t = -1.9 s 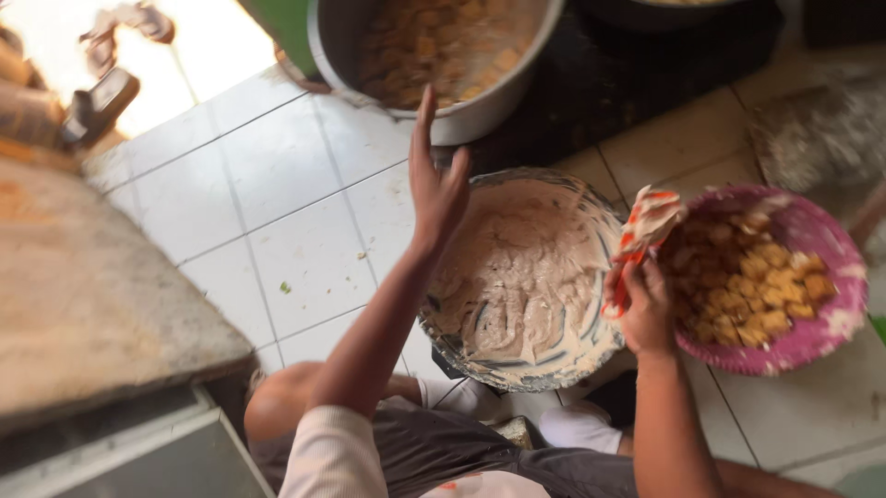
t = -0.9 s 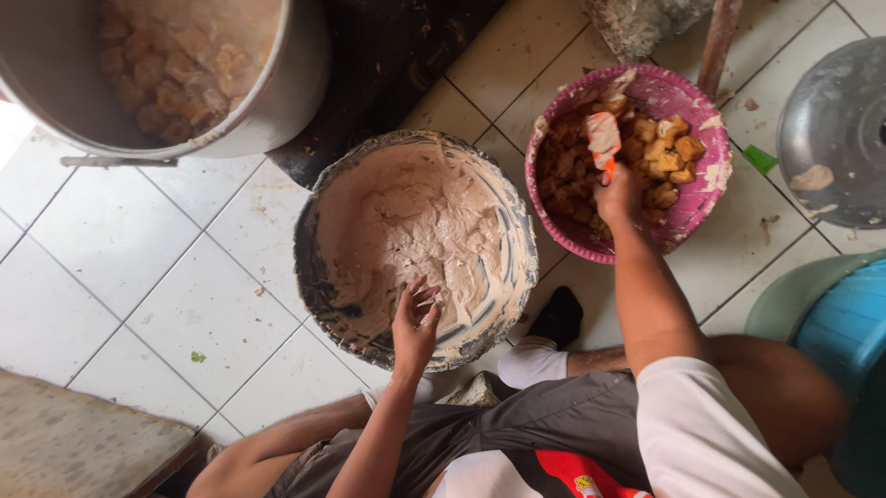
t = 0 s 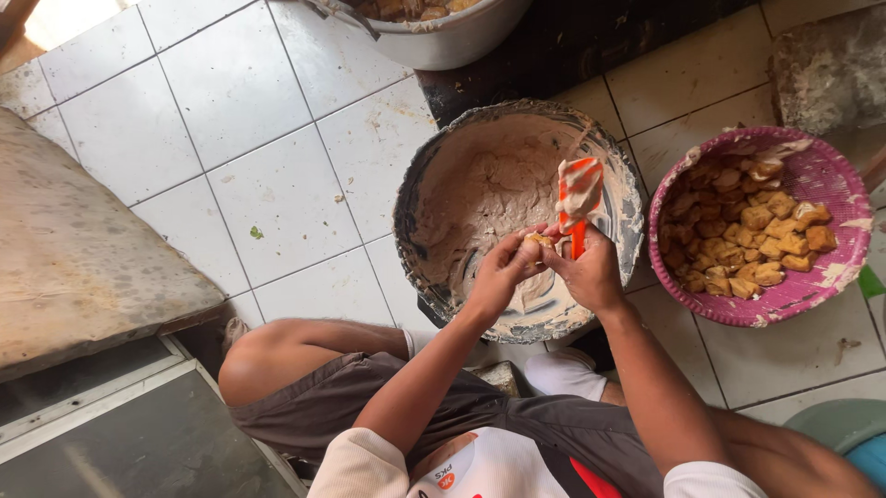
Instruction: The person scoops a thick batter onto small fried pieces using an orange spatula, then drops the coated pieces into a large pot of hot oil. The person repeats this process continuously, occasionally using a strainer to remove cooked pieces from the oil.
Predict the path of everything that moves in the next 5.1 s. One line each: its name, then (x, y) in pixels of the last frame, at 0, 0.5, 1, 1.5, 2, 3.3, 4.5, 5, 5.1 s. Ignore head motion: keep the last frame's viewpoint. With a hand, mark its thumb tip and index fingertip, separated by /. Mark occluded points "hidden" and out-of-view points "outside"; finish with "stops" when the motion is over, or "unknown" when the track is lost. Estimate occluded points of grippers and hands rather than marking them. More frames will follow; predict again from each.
orange spatula: (577, 210) (561, 212) (551, 222) (564, 227) (554, 222) (797, 215) (633, 192) (537, 219) (522, 221)
fried tofu piece: (540, 242) (510, 227) (523, 224) (507, 220) (506, 202) hidden hidden hidden hidden
fried tofu piece: hidden hidden hidden hidden hidden hidden (565, 228) (436, 220) (446, 219)
left hand: (533, 248)/(542, 232) (507, 225)/(512, 231) (524, 253)/(517, 208) (519, 234)/(513, 207) (507, 217)/(508, 192) (475, 234)/(460, 206) (552, 225)/(568, 223) (432, 221)/(435, 216) (441, 222)/(442, 218)
right hand: (542, 249)/(552, 232) (552, 242)/(544, 254) (559, 239)/(557, 231) (571, 242)/(584, 235) (568, 248)/(566, 240) (738, 225)/(741, 228) (582, 242)/(581, 231) (542, 234)/(534, 234) (527, 230)/(517, 231)

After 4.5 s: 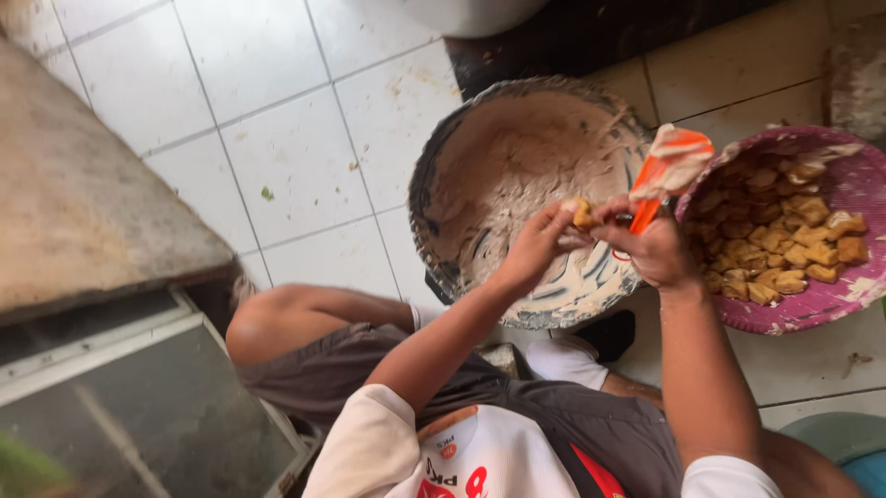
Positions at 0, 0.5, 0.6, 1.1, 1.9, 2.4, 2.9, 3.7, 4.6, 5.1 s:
orange spatula: (660, 181) (549, 199) (534, 200) (530, 132) (620, 176) (631, 171) (643, 189) (664, 194) (809, 198) (819, 219)
fried tofu piece: (581, 213) (445, 191) (456, 191) (524, 182) (529, 140) (561, 158) (515, 171) (493, 137) hidden hidden
left hand: (569, 208)/(585, 207) (442, 193)/(444, 187) (451, 194)/(452, 190) (525, 182)/(521, 187) (527, 144)/(535, 135) (548, 205)/(546, 134) (541, 191)/(527, 145) (506, 153)/(494, 100) (557, 203)/(561, 169) (553, 210)/(554, 190)
right hand: (598, 230)/(598, 217) (553, 214)/(544, 214) (537, 209)/(527, 209) (548, 166)/(546, 164) (655, 202)/(630, 229) (655, 205)/(666, 182) (675, 225)/(690, 204) (702, 228)/(645, 237) (747, 216)/(753, 217) (769, 220)/(786, 214)

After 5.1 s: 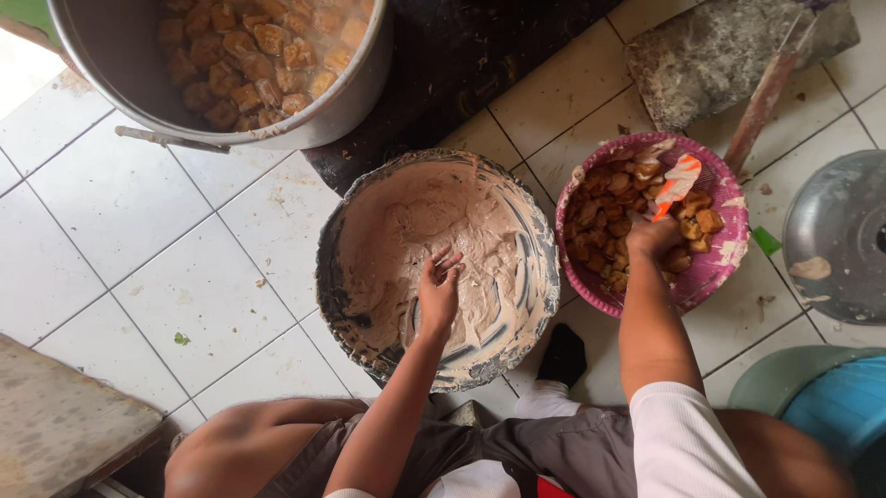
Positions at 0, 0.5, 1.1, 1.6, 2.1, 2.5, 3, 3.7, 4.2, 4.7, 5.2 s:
orange spatula: (674, 190) (627, 176) (487, 252) (456, 223) (437, 227) (450, 225) (450, 251) (452, 231) (626, 158) (639, 196) (647, 190)
fried tofu piece: hidden (563, 197) (411, 235) (395, 245) (401, 220) (393, 231) (371, 239) (372, 229) hidden hidden hidden
left hand: (453, 270)/(448, 250) (487, 230)/(496, 215) (407, 235)/(409, 237) (389, 243)/(391, 243) (396, 228)/(396, 218) (405, 261)/(374, 207) (381, 249)/(361, 218) (393, 249)/(347, 209) (292, 139)/(223, 95) (456, 258)/(445, 235) (489, 271)/(485, 252)
right hand: (638, 204)/(650, 194) (584, 200)/(584, 196) (476, 250)/(474, 251) (459, 232)/(453, 236) (464, 239)/(463, 247) (469, 244)/(478, 230) (481, 267)/(491, 251) (479, 250)/(464, 273) (613, 187)/(596, 192) (602, 223)/(607, 220) (611, 212)/(618, 210)

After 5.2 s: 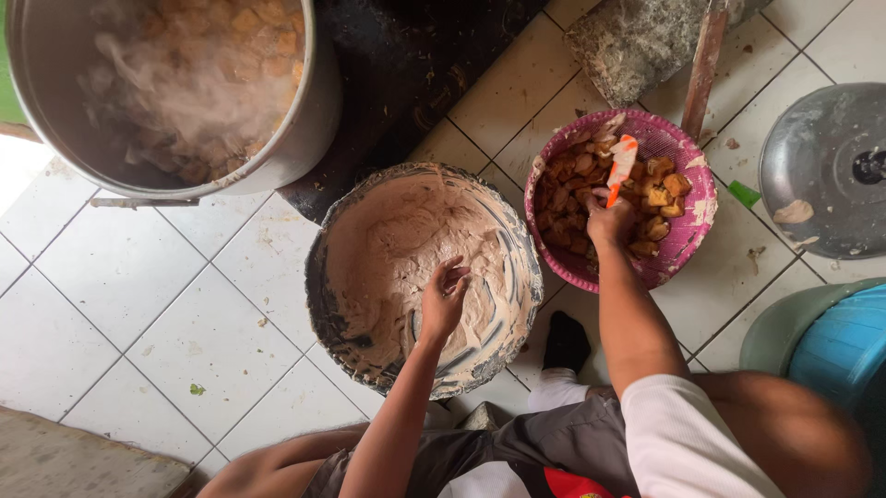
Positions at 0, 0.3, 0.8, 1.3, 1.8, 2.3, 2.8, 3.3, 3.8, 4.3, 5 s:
orange spatula: (620, 169) (611, 154) (435, 210) (454, 216) (480, 240) (438, 202) (439, 238) (418, 226) (443, 234) (439, 237) (486, 286)
fried tofu piece: hidden (554, 186) (405, 268) (419, 271) (374, 254) (381, 259) (382, 243) (385, 241) (387, 255) (347, 261) hidden
left hand: (466, 277)/(460, 258) (475, 245)/(479, 222) (411, 286)/(393, 258) (420, 277)/(430, 265) (377, 255)/(375, 256) (380, 257)/(381, 253) (383, 245)/(384, 257) (395, 265)/(386, 249) (400, 259)/(384, 236) (366, 269)/(352, 251) (222, 239)/(214, 208)
right hand: (588, 197)/(594, 194) (568, 192)/(569, 187) (408, 284)/(411, 266) (444, 265)/(445, 261) (477, 244)/(470, 241) (446, 213)/(438, 211) (461, 244)/(471, 265) (442, 243)/(443, 238) (467, 251)/(477, 230) (463, 253)/(465, 275) (510, 285)/(507, 282)

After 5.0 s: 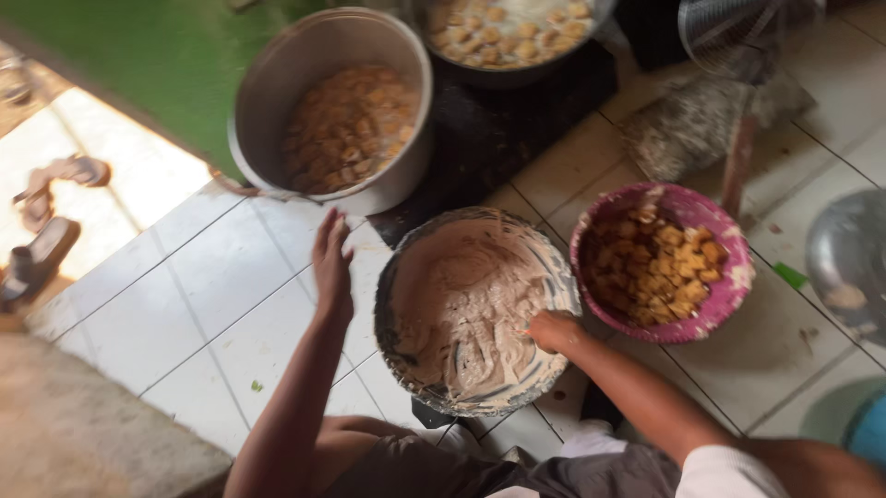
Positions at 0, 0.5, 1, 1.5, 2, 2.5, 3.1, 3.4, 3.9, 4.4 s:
orange spatula: (520, 321) (537, 353) stops
wire strainer with wooden handle: (745, 111) (745, 111) (695, 14) outside (558, 25) (471, 57) (467, 52) (495, 63) (596, 80) outside
large bunch of cooked tofu pieces: (505, 32) (505, 32) (505, 32) (505, 32) (505, 32) (469, 6) outside outside outside outside
left hand: (339, 224)/(336, 206) (378, 323)/(386, 301) (444, 319)/(447, 289) (434, 349)/(439, 314) (432, 381)/(440, 336) (430, 388)/(440, 341) (425, 379)/(434, 335) (431, 374)/(439, 331) (434, 361)/(445, 323) (461, 325)/(477, 295)
right hand: (548, 337)/(546, 334) (712, 179)/(778, 172) (721, 176)/(765, 171) (702, 114)/(725, 83) (607, 98)/(624, 92) (518, 99)/(523, 110) (497, 152)/(504, 156) (510, 165)/(517, 173) (587, 190)/(588, 192) (854, 467)/(843, 446)

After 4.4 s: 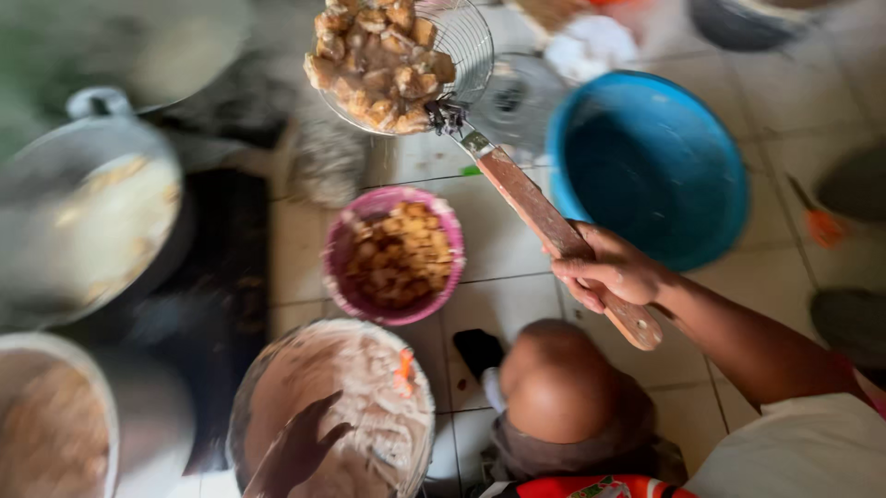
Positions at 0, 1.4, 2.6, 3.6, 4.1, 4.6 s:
wire strainer with wooden handle: (485, 152) (260, 92) (132, 237) (379, 135) (687, 231) (709, 174)
large bunch of cooked tofu pieces: (378, 62) hidden hidden (625, 194) stops
small bunch of cooked tofu pieces: (118, 235) (118, 235) outside (228, 69) (670, 140) hidden
left hand: (345, 428)/(336, 392) (388, 448)/(366, 412) (424, 455)/(410, 427) (378, 446)/(363, 405) (367, 436)/(370, 396) (379, 414)/(375, 381)
right hand: (558, 271)/(552, 261) (336, 155)/(352, 145) (170, 260)/(186, 264) (465, 223)/(456, 217) (673, 339)/(682, 332) (682, 274)/(703, 274)

